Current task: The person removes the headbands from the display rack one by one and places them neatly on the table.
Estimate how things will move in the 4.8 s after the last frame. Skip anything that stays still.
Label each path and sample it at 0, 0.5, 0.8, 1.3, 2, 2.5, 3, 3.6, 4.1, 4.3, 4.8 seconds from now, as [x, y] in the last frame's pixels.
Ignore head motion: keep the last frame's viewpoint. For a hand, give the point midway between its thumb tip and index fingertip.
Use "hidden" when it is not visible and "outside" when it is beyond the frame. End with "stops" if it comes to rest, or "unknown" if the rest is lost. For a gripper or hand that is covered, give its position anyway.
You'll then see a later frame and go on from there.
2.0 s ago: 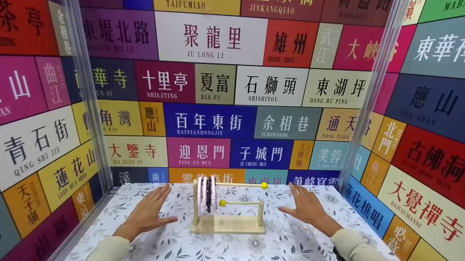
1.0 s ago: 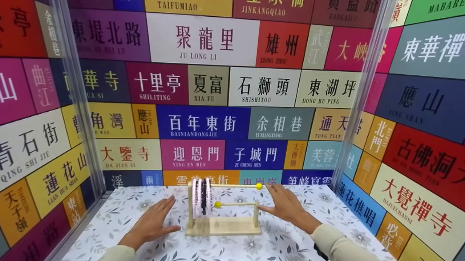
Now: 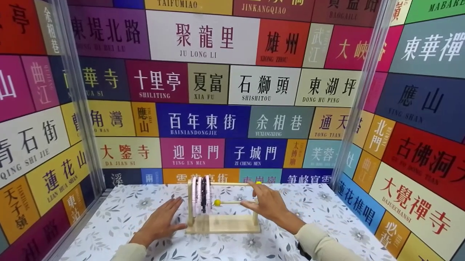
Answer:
pale pink headband: [208, 194] [208, 194] [208, 194] [208, 194] [208, 194] [208, 193] [208, 193] [210, 191] [211, 192] [212, 191] [217, 188]
left hand: [190, 208] [192, 214] [193, 217] [195, 218] [198, 222] stops
right hand: [248, 189] [232, 196] [221, 200] [215, 201] [214, 207] [212, 207] [214, 206] [220, 202] [224, 200] [225, 200] [229, 197]

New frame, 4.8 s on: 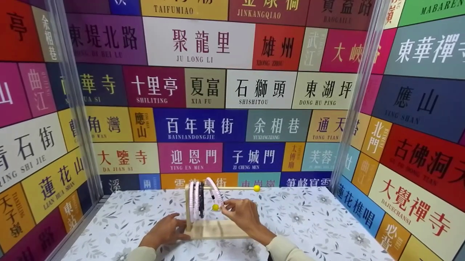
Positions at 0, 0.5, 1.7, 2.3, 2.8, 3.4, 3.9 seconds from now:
pale pink headband: [214, 193] [222, 192] [235, 191] [245, 191] [256, 183] [270, 180] [276, 185]
right hand: [227, 202] [233, 201] [248, 200] [260, 200] [272, 191] [285, 187] [292, 192]

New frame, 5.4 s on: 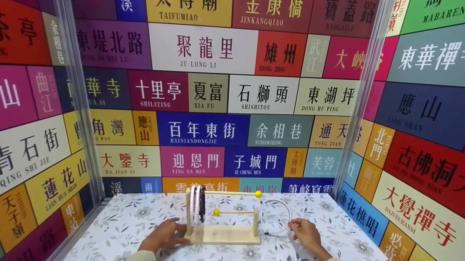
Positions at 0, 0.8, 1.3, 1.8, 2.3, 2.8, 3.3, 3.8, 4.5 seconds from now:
right hand: [294, 219] [297, 225] [296, 228] [293, 224] [282, 216] [264, 212] [261, 209] [255, 205] [239, 206]

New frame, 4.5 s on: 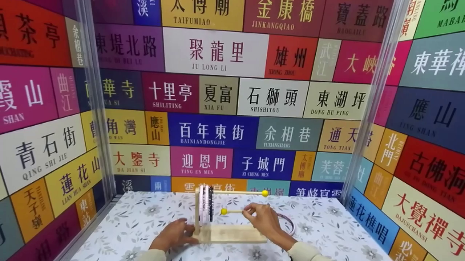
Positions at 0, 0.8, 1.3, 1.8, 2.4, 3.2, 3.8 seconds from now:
right hand: [247, 207] [229, 209] [220, 211] [215, 211] [215, 212] [216, 212] [222, 210]

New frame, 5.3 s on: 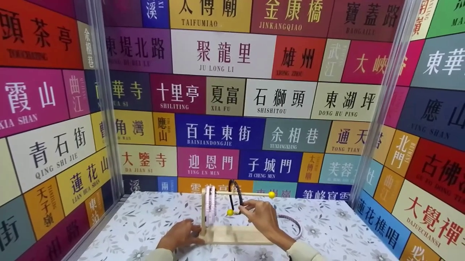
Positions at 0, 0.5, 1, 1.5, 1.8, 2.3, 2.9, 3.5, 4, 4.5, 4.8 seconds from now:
black headband: [235, 197] [243, 197] [250, 196] [260, 195] [264, 194] [273, 191] [285, 194] [286, 211] [285, 222] [286, 224] [288, 224]
right hand: [244, 202] [251, 202] [259, 201] [270, 199] [275, 198] [284, 196] [296, 199] [299, 215] [299, 227] [301, 229] [305, 231]

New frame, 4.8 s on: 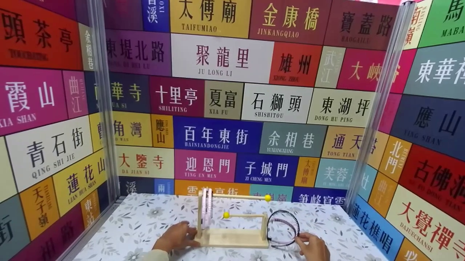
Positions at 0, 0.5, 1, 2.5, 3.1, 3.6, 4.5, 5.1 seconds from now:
right hand: [300, 234] [300, 239] [303, 241] [269, 218] [254, 215] [241, 213] [221, 216] [214, 216]

